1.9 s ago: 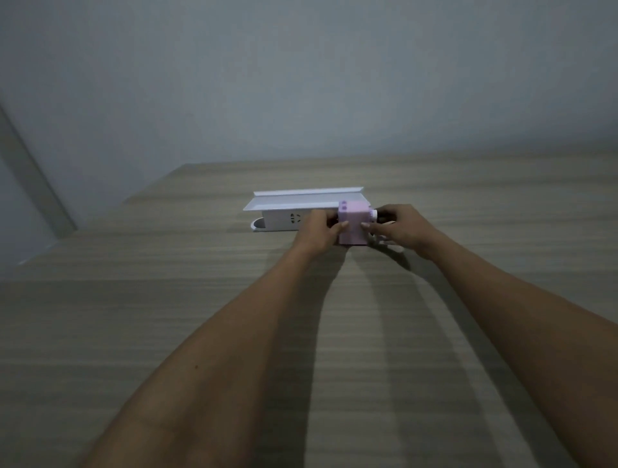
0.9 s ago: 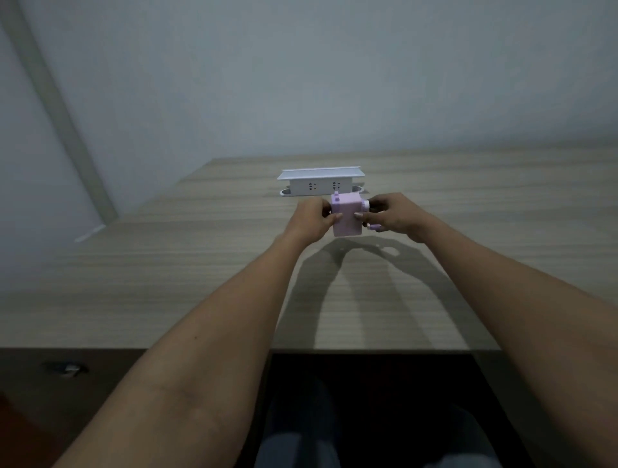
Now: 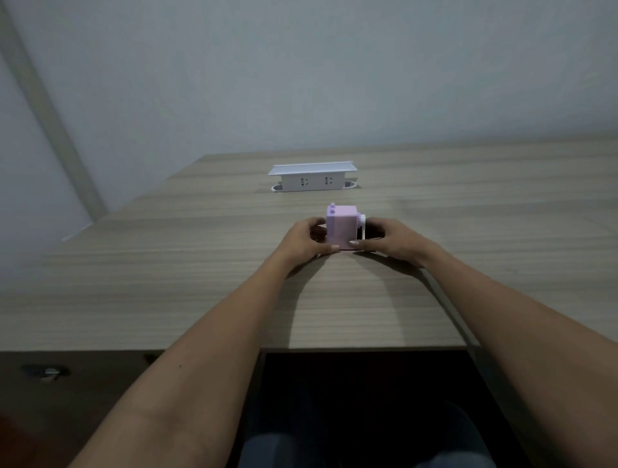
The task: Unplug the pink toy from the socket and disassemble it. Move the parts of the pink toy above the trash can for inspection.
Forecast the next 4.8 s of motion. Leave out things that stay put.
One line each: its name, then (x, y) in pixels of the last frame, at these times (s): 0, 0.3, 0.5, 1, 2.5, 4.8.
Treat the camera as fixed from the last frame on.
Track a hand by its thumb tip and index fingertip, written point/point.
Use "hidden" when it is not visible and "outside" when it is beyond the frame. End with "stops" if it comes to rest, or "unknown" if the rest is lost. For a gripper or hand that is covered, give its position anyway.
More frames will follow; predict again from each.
pink shavings drawer: (339, 242) (339, 242) (338, 242) (295, 236) outside outside
left hand: (337, 253)/(327, 224) (336, 253)/(326, 227) (334, 253)/(325, 228) (288, 250)/(280, 230) outside outside
right hand: (353, 246)/(352, 229) (352, 244)/(349, 229) (351, 243)/(349, 229) (354, 246)/(353, 229) outside outside

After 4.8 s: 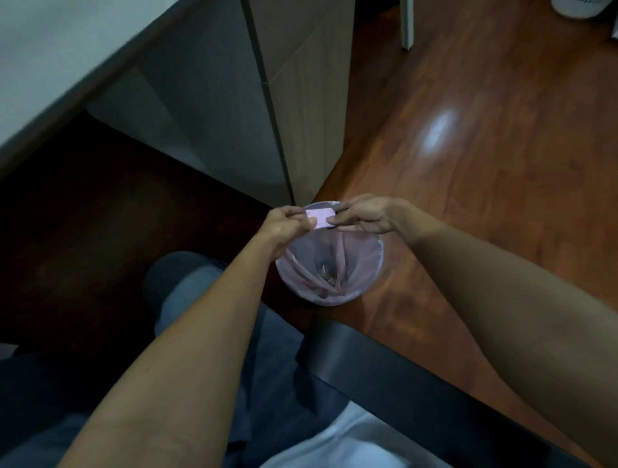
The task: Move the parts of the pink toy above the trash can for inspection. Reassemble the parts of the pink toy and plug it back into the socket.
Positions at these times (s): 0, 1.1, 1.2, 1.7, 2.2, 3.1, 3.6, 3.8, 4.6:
pink shavings drawer: (321, 218) outside outside hidden hidden outside outside outside outside
left hand: (315, 225)/(306, 219) outside outside unknown
right hand: (332, 219)/(329, 212) outside outside unknown

